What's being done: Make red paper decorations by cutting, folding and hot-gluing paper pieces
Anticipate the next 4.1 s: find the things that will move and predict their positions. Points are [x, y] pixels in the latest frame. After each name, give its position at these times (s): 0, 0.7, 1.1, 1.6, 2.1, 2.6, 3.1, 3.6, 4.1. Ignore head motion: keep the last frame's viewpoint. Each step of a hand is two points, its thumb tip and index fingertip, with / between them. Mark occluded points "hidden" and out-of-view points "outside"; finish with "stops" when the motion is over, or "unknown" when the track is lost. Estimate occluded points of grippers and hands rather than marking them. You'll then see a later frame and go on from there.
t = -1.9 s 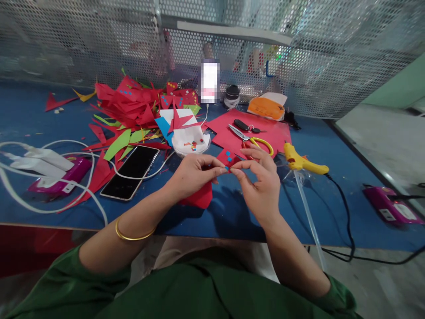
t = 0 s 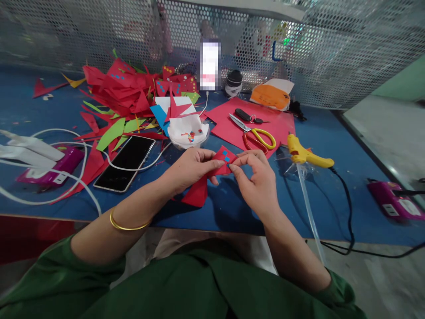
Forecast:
right hand: [233, 165]/[234, 169] [239, 161]/[238, 163] [232, 164]/[236, 158] [233, 165]/[234, 159] [233, 165]/[235, 157] [232, 164]/[234, 162] [231, 164]/[229, 163] [230, 163]/[233, 156] [229, 167]/[231, 157]

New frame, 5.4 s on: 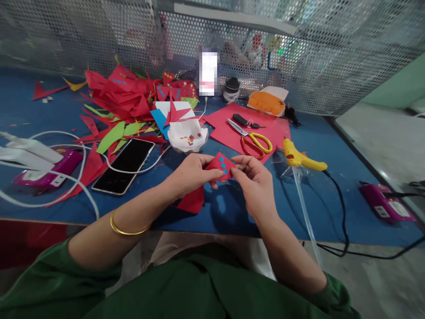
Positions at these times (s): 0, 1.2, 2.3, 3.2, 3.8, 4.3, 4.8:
red paper cutout with blue dots: [215, 167] [231, 151] [225, 155] [223, 160] [218, 162] [208, 162] [207, 164]
yellow hot glue gun: [299, 159] [299, 159] [294, 155] [332, 116] [244, 146] [236, 164] [234, 166]
left hand: [228, 174]/[227, 174] [210, 162]/[205, 162] [204, 155]/[203, 148] [205, 160]/[205, 153] [203, 159]/[203, 155] [203, 158]/[203, 155] [203, 159]/[207, 154]
right hand: [232, 169]/[232, 161] [259, 151]/[264, 146] [306, 168]/[294, 152] [316, 127]/[318, 124] [240, 156]/[233, 157] [232, 172]/[234, 172] [230, 173]/[235, 175]

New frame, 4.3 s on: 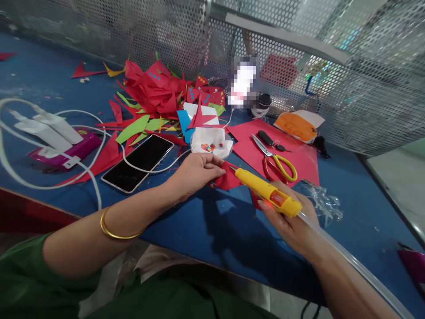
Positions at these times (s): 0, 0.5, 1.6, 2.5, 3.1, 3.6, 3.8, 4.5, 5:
red paper cutout with blue dots: [230, 179] [229, 181] [229, 181] [229, 180] [243, 181] [246, 181] [248, 180] [231, 185] [223, 183]
yellow hot glue gun: [268, 192] [264, 194] [265, 193] [266, 192] [284, 180] [338, 186] [328, 191] [337, 199] [337, 199]
left hand: [226, 173]/[227, 170] [225, 174]/[231, 170] [225, 174]/[231, 170] [225, 173]/[229, 169] [226, 173]/[230, 169] [230, 172]/[227, 166] [231, 172]/[228, 166] [216, 176]/[217, 150] [204, 174]/[206, 157]
right hand: [259, 198]/[261, 199] [257, 199]/[260, 202] [258, 198]/[265, 203] [259, 198]/[265, 204] [274, 186]/[272, 190] [329, 197]/[329, 190] [333, 201]/[326, 191] [312, 166]/[295, 158] [218, 150]/[213, 153]

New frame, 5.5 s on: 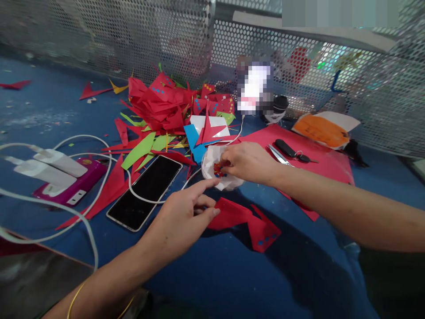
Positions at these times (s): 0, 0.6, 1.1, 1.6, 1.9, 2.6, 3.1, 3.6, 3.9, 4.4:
red paper cutout with blue dots: [243, 217] [242, 217] [242, 217] [242, 215] [242, 216] [247, 217] [257, 229] [260, 227] [253, 225] [246, 228]
small blue sequin: hidden hidden hidden hidden hidden hidden hidden [253, 213] [247, 217] [238, 218]
left hand: [218, 208]/[219, 181] [217, 208]/[220, 179] [218, 209]/[220, 179] [217, 207]/[221, 179] [217, 208]/[221, 180] [224, 208]/[225, 181] [237, 223]/[236, 189] [243, 226]/[238, 226] [240, 220]/[240, 219] [239, 220]/[237, 221]
right hand: [224, 166]/[222, 167] [231, 163]/[225, 166] [229, 163]/[227, 166] [235, 163]/[228, 165] [230, 163]/[233, 164] [241, 147]/[244, 155] [250, 218]/[254, 224] [249, 207]/[253, 214] [245, 209]/[250, 217] [240, 209]/[243, 219]

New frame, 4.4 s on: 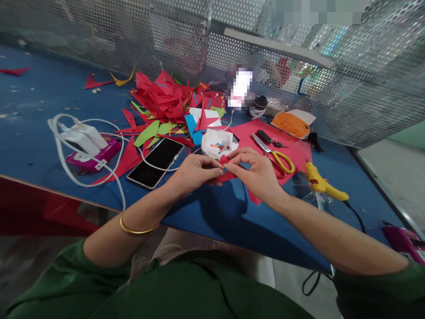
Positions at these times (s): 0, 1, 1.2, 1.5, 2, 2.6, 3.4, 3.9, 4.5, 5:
right hand: [227, 163]/[229, 169] [232, 163]/[238, 167] [232, 164]/[238, 168] [231, 166]/[234, 170] [228, 166]/[231, 170] [228, 168]/[232, 171] [228, 168]/[227, 169] [228, 168]/[224, 170] [232, 168]/[230, 163] [233, 170]/[230, 164]

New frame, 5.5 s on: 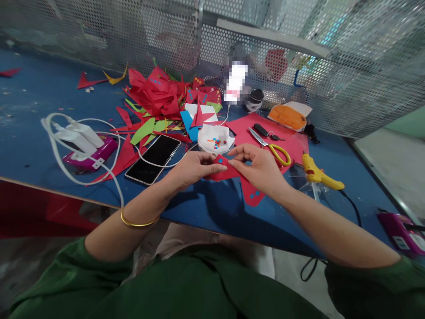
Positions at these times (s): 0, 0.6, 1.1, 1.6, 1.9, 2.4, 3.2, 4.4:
red paper cutout with blue dots: [234, 173] [239, 170] [239, 170] [238, 165] [236, 160] [231, 154] stops
yellow hot glue gun: [317, 175] [317, 175] [317, 168] [362, 143] [303, 154] [236, 176] stops
small blue sequin: [220, 161] [219, 156] [219, 156] [217, 153] [217, 150] stops
left hand: [229, 169]/[221, 171] [226, 166]/[221, 165] [227, 167]/[220, 165] [224, 164]/[220, 162] [224, 161]/[220, 159] [222, 160]/[221, 156] stops
right hand: [230, 162]/[228, 157] [324, 175]/[320, 167] [317, 178]/[317, 173] [337, 146]/[332, 146] [281, 162]/[269, 159] [234, 183]/[236, 179] [235, 181]/[238, 180] [236, 180]/[239, 181]

